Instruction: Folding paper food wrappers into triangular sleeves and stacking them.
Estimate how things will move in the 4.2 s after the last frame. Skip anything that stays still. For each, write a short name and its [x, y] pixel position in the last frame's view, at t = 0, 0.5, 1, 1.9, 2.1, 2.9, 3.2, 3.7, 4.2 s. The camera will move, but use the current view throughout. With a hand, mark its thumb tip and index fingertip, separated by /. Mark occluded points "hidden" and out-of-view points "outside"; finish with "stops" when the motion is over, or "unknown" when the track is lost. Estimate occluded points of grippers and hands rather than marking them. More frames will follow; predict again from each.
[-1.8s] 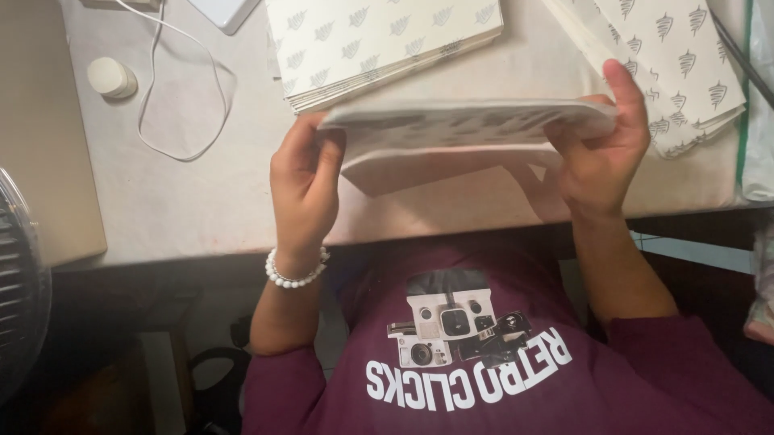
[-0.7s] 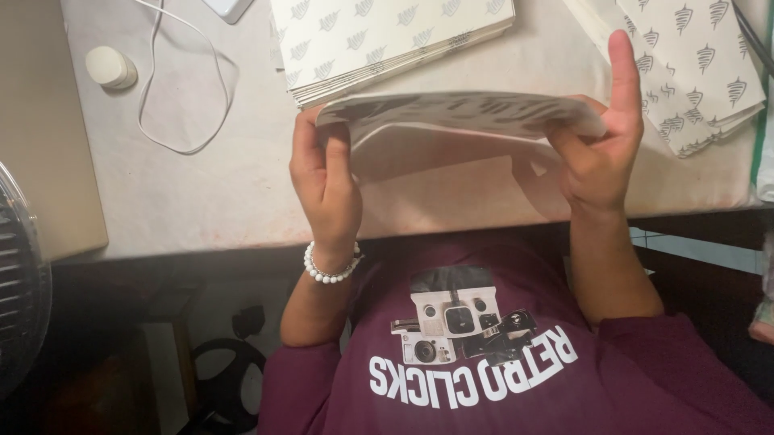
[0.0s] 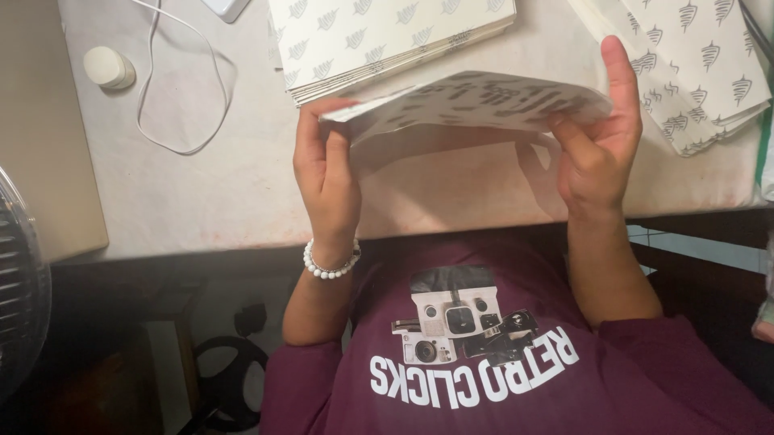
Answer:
printed paper wrapper: [466, 103] [465, 89] [466, 86] [465, 76] [465, 81] [455, 161] [464, 186] [460, 180] [452, 174]
left hand: [334, 134]/[353, 107] [340, 121]/[357, 110] [344, 118]/[356, 103] [341, 117]/[358, 99] [339, 117]/[359, 108] [351, 183]/[373, 183] [351, 151]/[336, 121] [347, 122]/[356, 126] [358, 105]/[375, 104]
right hand: [550, 110]/[614, 45] [552, 108]/[607, 43] [555, 105]/[611, 41] [549, 101]/[617, 39] [548, 103]/[614, 40] [485, 81]/[497, 89] [445, 111]/[445, 115] [437, 111]/[439, 112] [466, 108]/[449, 108]

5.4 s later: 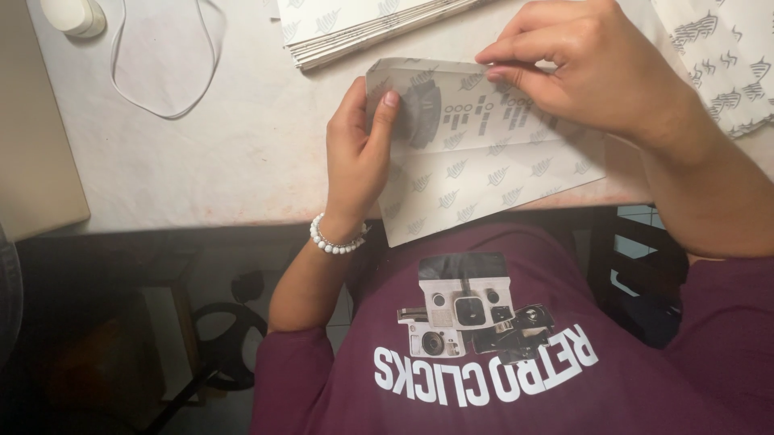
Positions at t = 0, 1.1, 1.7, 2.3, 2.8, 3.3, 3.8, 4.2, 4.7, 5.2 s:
left hand: [390, 92]/[400, 103] [394, 95]/[409, 94] [393, 94]/[407, 90] [364, 67]/[369, 76] [358, 74]/[369, 79] [362, 66]/[370, 79] [363, 62]/[367, 92] [372, 71]/[369, 101] [324, 60]/[335, 79] [400, 108]/[419, 60]
right hand: [484, 72]/[480, 62] [475, 64]/[477, 59] [471, 65]/[473, 60] [467, 55]/[466, 58] [474, 56]/[468, 63] [468, 66]/[470, 64] [481, 73]/[488, 90] [472, 80]/[431, 64] [463, 77]/[431, 70] [521, 65]/[494, 60]

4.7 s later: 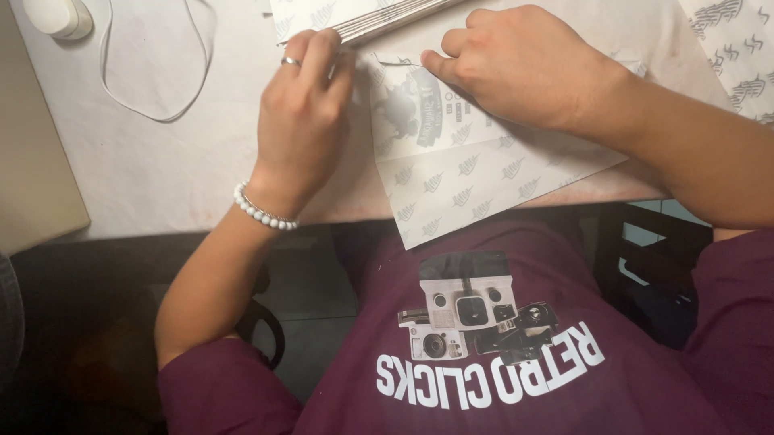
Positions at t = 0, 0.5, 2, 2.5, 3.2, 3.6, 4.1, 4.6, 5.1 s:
printed paper wrapper: [484, 147] [492, 143] [492, 144] [493, 142] [498, 139] [500, 138] [501, 138] [537, 128] [563, 35]
left hand: [324, 54]/[337, 74] [404, 103]/[423, 52] [394, 104]/[458, 56] [411, 100]/[473, 58] [452, 93]/[492, 57] [464, 101]/[511, 51] [469, 93]/[513, 53] [504, 58]/[489, 61] [455, 95]/[441, 64]
right hand: [469, 69]/[436, 61] [531, 56]/[502, 50] [566, 81]/[494, 57] [613, 72]/[563, 64] [639, 74]/[601, 64] [597, 81]/[527, 53] [675, 74]/[624, 69] [686, 102]/[773, 3] [585, 61]/[639, 0]

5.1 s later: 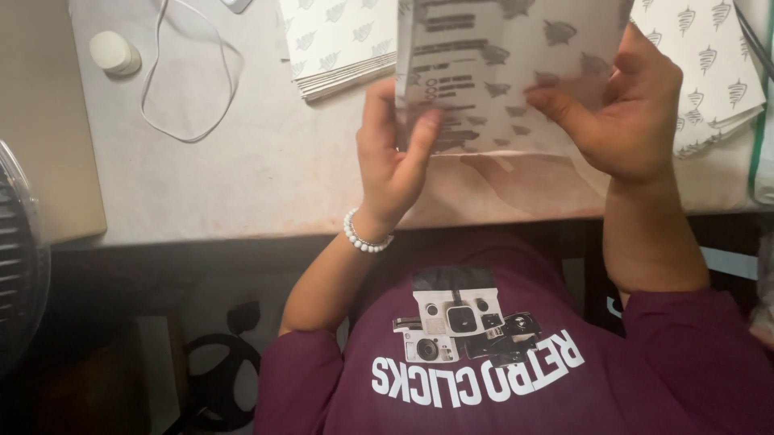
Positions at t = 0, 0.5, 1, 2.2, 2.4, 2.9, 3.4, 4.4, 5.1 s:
printed paper wrapper: [508, 70] [502, 78] [516, 106] [511, 136] [505, 129] [509, 112] [509, 113] [504, 114] [498, 121]
left hand: [429, 112]/[418, 90] [430, 137]/[431, 107] [403, 164]/[362, 106] [388, 134]/[395, 124] [377, 132]/[389, 128] [349, 131]/[355, 123] [362, 130]/[368, 119] [364, 128]/[369, 109] [364, 142]/[379, 128]
right hand: [529, 92]/[561, 48] [534, 93]/[568, 47] [553, 95]/[539, 24] [442, 225]/[440, 203] [445, 228]/[445, 195] [577, 122]/[612, 65] [567, 113]/[598, 77] [569, 108]/[597, 66] [487, 188]/[483, 181]

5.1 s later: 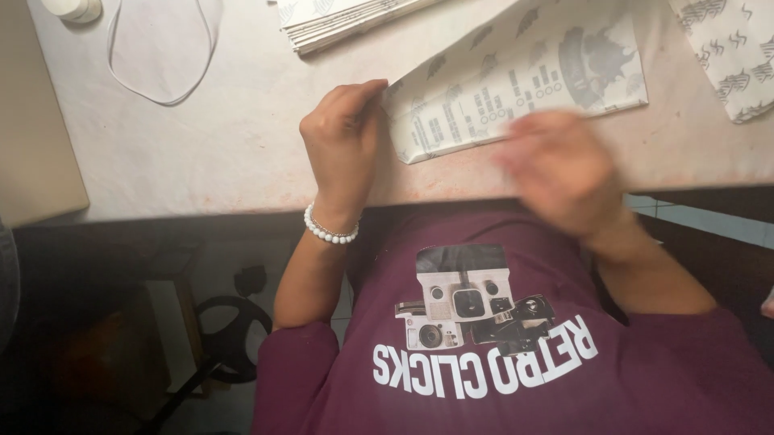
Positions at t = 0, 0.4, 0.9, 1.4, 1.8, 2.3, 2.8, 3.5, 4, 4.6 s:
printed paper wrapper: [526, 75] [542, 65] [555, 77] [555, 71] [547, 85] [542, 83] [545, 80] [541, 80] [533, 88] [540, 80]
left hand: [367, 101]/[383, 85] [398, 127]/[415, 120] [416, 151]/[419, 151] [417, 152]/[421, 147] [415, 154]/[421, 152] [417, 157]/[426, 153] [417, 154]/[423, 153] [409, 161]/[419, 161] [400, 163]/[415, 171] [430, 160]/[457, 144]
right hand: [508, 157]/[504, 148] [442, 187]/[446, 151] [450, 181]/[449, 156] [476, 134]/[472, 120] [475, 150]/[469, 142] [472, 145]/[473, 140] [509, 136]/[507, 127] [462, 163]/[441, 110] [580, 50]/[594, 17] [535, 123]/[529, 123]

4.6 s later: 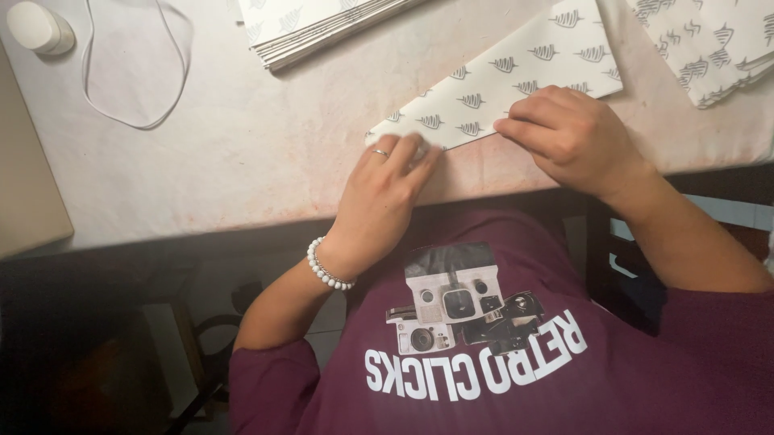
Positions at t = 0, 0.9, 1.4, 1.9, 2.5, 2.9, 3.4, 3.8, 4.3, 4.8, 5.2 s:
printed paper wrapper: [508, 82] [510, 85] [506, 77] [524, 83] [542, 34] outside [690, 6] outside hidden hidden hidden
stack of folded paper sleeves: [708, 43] [708, 43] [708, 43] [708, 43] [708, 43] [708, 43] [761, 31] outside outside outside outside
left hand: [408, 166]/[433, 149] [406, 163]/[416, 171] [412, 162]/[430, 156] [430, 137]/[431, 112] [490, 108]/[481, 84] outside outside outside outside outside outside
right hand: [508, 123]/[502, 123] [556, 121]/[548, 99] [487, 113]/[467, 71] [572, 24]/[594, 27] [581, 112]/[659, 36] outside outside unknown

